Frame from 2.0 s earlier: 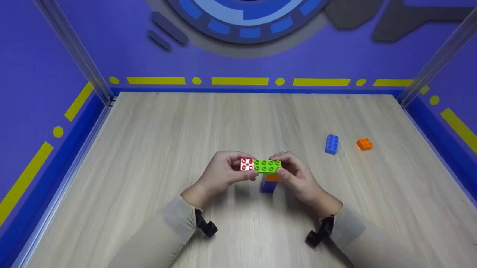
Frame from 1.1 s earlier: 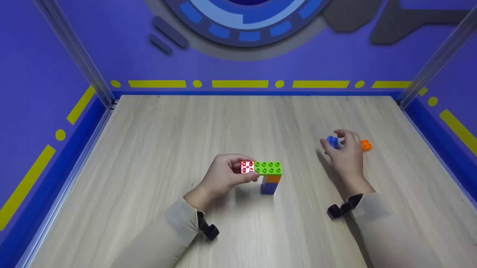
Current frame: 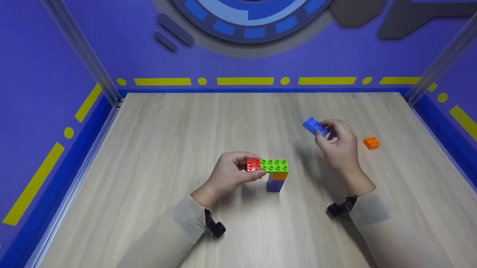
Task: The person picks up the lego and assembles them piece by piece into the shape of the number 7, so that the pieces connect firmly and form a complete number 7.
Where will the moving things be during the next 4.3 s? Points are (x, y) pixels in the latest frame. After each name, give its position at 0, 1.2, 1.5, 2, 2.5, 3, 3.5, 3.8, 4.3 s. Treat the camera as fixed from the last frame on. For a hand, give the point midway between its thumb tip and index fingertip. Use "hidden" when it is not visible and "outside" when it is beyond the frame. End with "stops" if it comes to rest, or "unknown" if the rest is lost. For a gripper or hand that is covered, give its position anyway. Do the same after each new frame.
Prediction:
light blue 2x4 lego brick: (315, 127) (263, 159) (261, 161) stops
left hand: (266, 171) (267, 169) (266, 170) (266, 172) (267, 171) (261, 169) (259, 166) stops
right hand: (321, 132) (270, 163) (268, 165) stops

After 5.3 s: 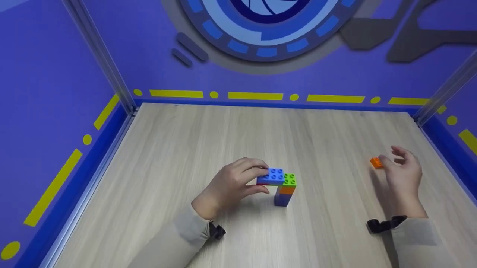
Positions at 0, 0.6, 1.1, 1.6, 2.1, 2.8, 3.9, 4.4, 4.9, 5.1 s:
orange 2x2 lego brick: (376, 162) (378, 163) (361, 155) (325, 158) (303, 168) (295, 176) stops
right hand: (385, 153) (383, 166) (364, 159) (328, 162) (308, 172) (301, 180) (293, 179) stops

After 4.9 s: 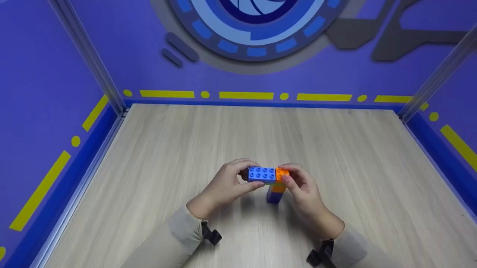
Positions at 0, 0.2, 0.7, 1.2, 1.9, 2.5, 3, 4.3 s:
multicolored lego assembly with dark blue stem: (277, 188) (277, 188) (277, 187) (276, 188) (277, 188) (276, 182) (273, 169) (273, 163)
light blue 2x4 lego brick: (262, 174) (262, 174) (261, 174) (261, 175) (262, 176) (261, 168) (259, 150) (259, 147)
orange 2x2 lego brick: (282, 174) (282, 174) (282, 175) (282, 175) (281, 174) (281, 167) (276, 150) (273, 147)
left hand: (266, 180) (266, 180) (266, 180) (264, 179) (262, 181) (257, 172) (254, 156) (254, 150)
right hand: (283, 176) (283, 176) (281, 177) (282, 175) (282, 177) (284, 171) (279, 157) (279, 154)

